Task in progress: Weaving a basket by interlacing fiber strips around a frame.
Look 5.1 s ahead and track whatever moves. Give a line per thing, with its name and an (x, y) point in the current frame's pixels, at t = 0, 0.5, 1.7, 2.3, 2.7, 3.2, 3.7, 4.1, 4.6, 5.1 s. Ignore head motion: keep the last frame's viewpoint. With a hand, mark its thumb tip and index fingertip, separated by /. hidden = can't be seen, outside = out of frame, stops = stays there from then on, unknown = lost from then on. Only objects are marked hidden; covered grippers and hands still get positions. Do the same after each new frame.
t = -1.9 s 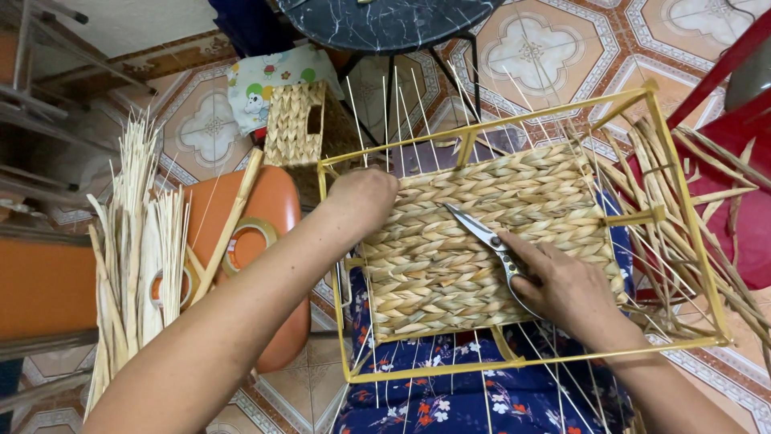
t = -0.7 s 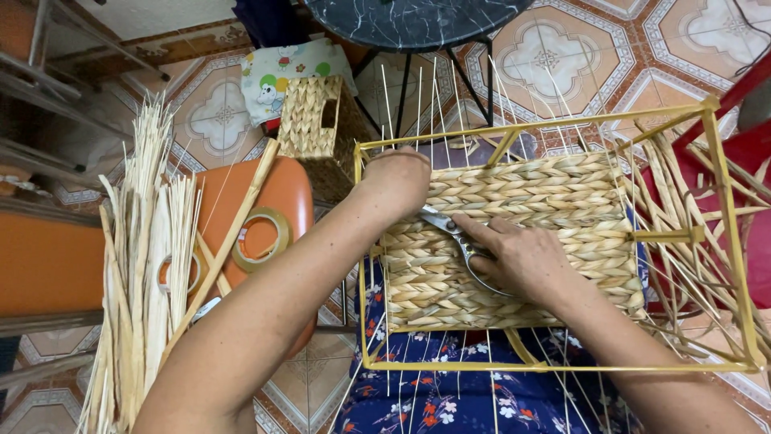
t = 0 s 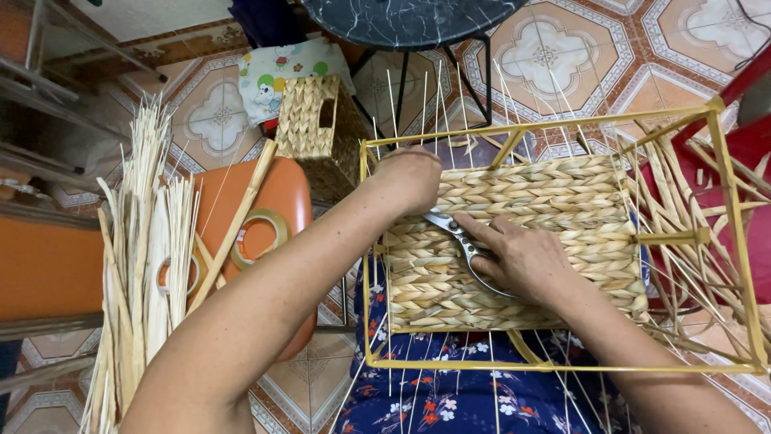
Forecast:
silver metal scissors: (454, 227) (504, 235) (555, 266) (533, 291) (513, 280) (543, 289) (525, 298) (519, 299) (563, 323) (535, 328)
left hand: (422, 195)/(423, 180) (439, 192)/(427, 184) (443, 223)/(445, 228) (465, 241)/(461, 230) (464, 237)/(469, 237) (458, 242)/(460, 230) (468, 264)/(461, 244) (478, 260)/(466, 246) (481, 229)/(479, 239) (453, 279)/(457, 268)
right hand: (472, 261)/(457, 214) (523, 278)/(512, 221) (560, 319)/(556, 262) (546, 341)/(540, 276) (529, 328)/(516, 266) (552, 338)/(550, 279) (542, 345)/(532, 283) (535, 345)/(527, 284) (556, 371)/(570, 307) (554, 381)/(542, 310)

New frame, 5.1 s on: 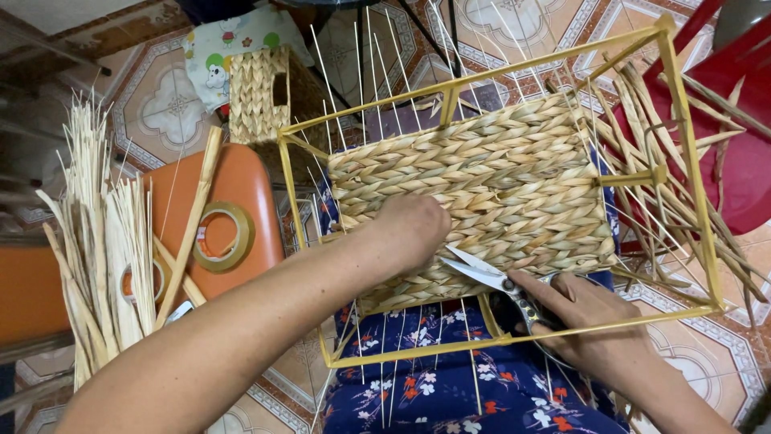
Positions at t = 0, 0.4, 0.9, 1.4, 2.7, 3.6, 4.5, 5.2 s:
silver metal scissors: (507, 283) (499, 282) (493, 284) (490, 282) (483, 275) (573, 284) (536, 273) (478, 254)
left hand: (420, 246)/(424, 234) (427, 236)/(427, 227) (419, 249)/(425, 233) (425, 240)/(427, 229) (418, 243)/(417, 236) (504, 223)/(492, 214) (488, 208)/(479, 202) (376, 238)/(379, 218)
right hand: (531, 332)/(511, 264) (528, 330)/(499, 264) (524, 330)/(491, 268) (522, 326)/(495, 265) (518, 312)/(478, 257) (576, 329)/(582, 271) (557, 315)/(541, 258) (503, 295)/(479, 240)

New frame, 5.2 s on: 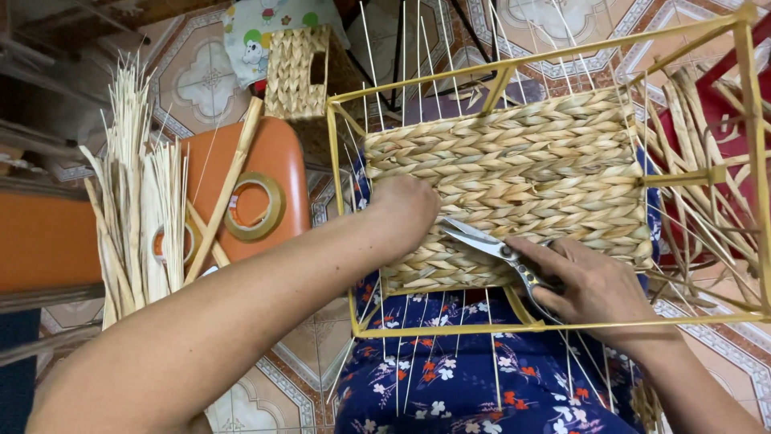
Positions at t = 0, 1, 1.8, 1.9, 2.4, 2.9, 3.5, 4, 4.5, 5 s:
woven basket with yellow wire frame: (506, 190) (505, 177) (511, 180) (511, 181) (512, 185) (515, 180) (514, 183) (518, 181) (527, 179) (531, 177)
silver metal scissors: (506, 252) (598, 338) (505, 285) (501, 285) (496, 285) (509, 290) (501, 290) (607, 325) (601, 293) (592, 285)
left hand: (403, 228)/(408, 208) (333, 271)/(334, 248) (426, 264)/(415, 251) (425, 258)/(417, 252) (431, 251)/(422, 250) (423, 271)/(417, 258) (429, 242)/(424, 244) (354, 354)/(368, 360) (508, 283)/(506, 259) (510, 260)/(505, 254)
right hand: (529, 295)/(508, 238) (635, 394)/(613, 329) (525, 331)/(511, 272) (524, 329)/(509, 275) (522, 323)/(501, 273) (539, 333)/(517, 280) (535, 330)/(508, 280) (632, 372)/(616, 311) (628, 344)/(609, 288) (635, 334)/(594, 273)

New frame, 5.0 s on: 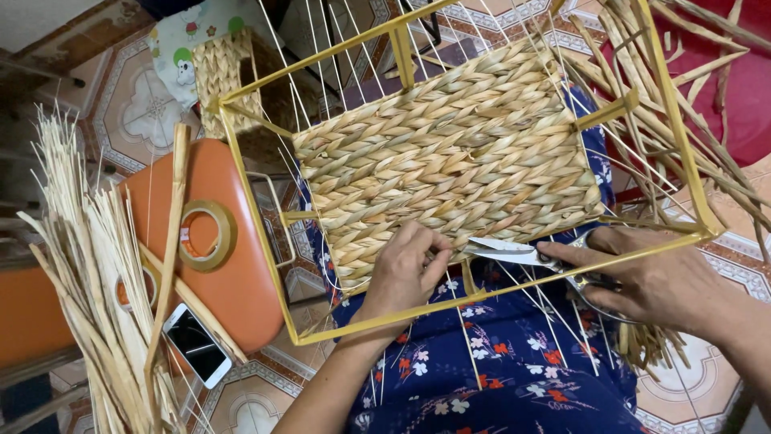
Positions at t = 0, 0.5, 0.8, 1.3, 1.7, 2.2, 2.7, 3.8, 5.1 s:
woven basket with yellow wire frame: (446, 166) (441, 169) (441, 175) (438, 179) (440, 180) (439, 181) (440, 184) (435, 181) (445, 179)
silver metal scissors: (542, 257) (522, 261) (525, 275) (533, 234) (520, 232) (516, 239) (519, 238) (507, 232) (560, 235)
left hand: (447, 254)/(441, 249) (453, 260)/(447, 254) (442, 256)/(439, 253) (434, 243)/(436, 237) (437, 207)/(448, 177) (432, 207)/(445, 182) (432, 209)/(445, 184) (440, 210)/(443, 185) (313, 270)/(283, 188)
right hand: (590, 299)/(542, 244) (568, 297)/(507, 243) (570, 314)/(519, 256) (551, 287)/(530, 219) (541, 283)/(523, 217) (529, 292)/(519, 219) (542, 295)/(519, 224) (526, 283)/(516, 218) (561, 276)/(574, 224)

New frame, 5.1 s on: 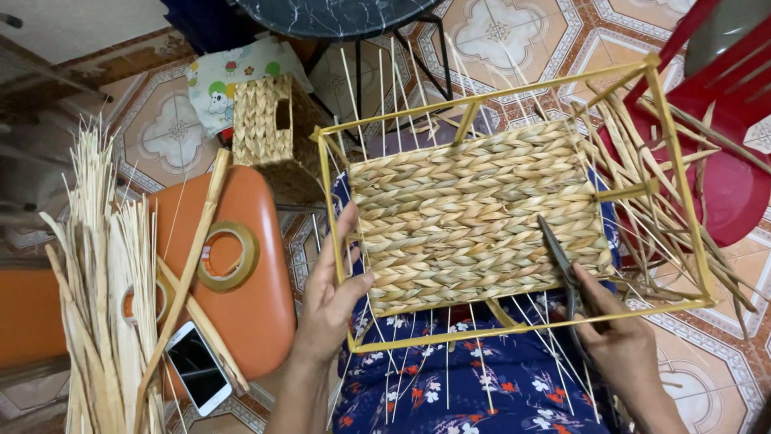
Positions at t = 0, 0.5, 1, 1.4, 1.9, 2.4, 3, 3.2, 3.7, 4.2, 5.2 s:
woven basket with yellow wire frame: (477, 217) (463, 192) (440, 193) (442, 202) stops
silver metal scissors: (570, 277) (554, 277) (533, 305) (518, 311) (498, 258) (461, 231) (428, 215) (422, 215) (452, 220) (509, 268) (484, 270)
left hand: (367, 279)/(346, 209) (357, 228)/(342, 175) (367, 215)/(350, 176) (356, 205)/(354, 185) (386, 191)/(392, 189) (389, 198)/(388, 193) (387, 187)/(385, 193) (391, 189)/(390, 193) (392, 189)/(394, 189) (366, 235)/(350, 214) (433, 240)/(450, 241)
right hand: (570, 314)/(582, 268) (565, 320)/(570, 273) (546, 345)/(541, 294) (538, 352)/(527, 298) (510, 293)/(507, 253) (472, 262)/(467, 223) (443, 238)/(430, 207) (436, 239)/(426, 209) (458, 243)/(456, 211) (517, 294)/(518, 264) (499, 301)/(498, 268)

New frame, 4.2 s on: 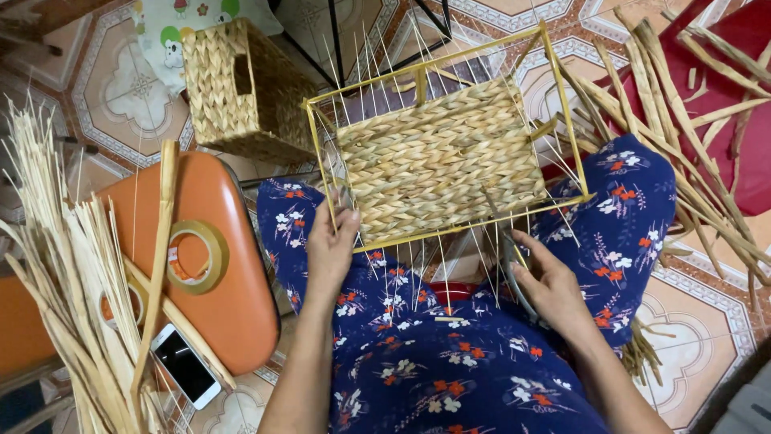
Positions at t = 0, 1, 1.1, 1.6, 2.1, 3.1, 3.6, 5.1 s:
silver metal scissors: (507, 239) (479, 241) (480, 242) (473, 240) (517, 232) (506, 229) (505, 229) (518, 302)
left hand: (346, 211)/(329, 188) (424, 209)/(443, 208) (423, 209)/(445, 207) (441, 217)/(446, 210) (465, 196)/(480, 191) (481, 192)/(479, 188) (479, 192)/(479, 187) (330, 224)/(317, 200)
right hand: (514, 267)/(518, 233) (495, 275)/(494, 239) (495, 275)/(495, 241) (482, 271)/(483, 235) (518, 270)/(531, 234) (505, 266)/(523, 231) (503, 265)/(521, 230) (553, 337)/(529, 293)

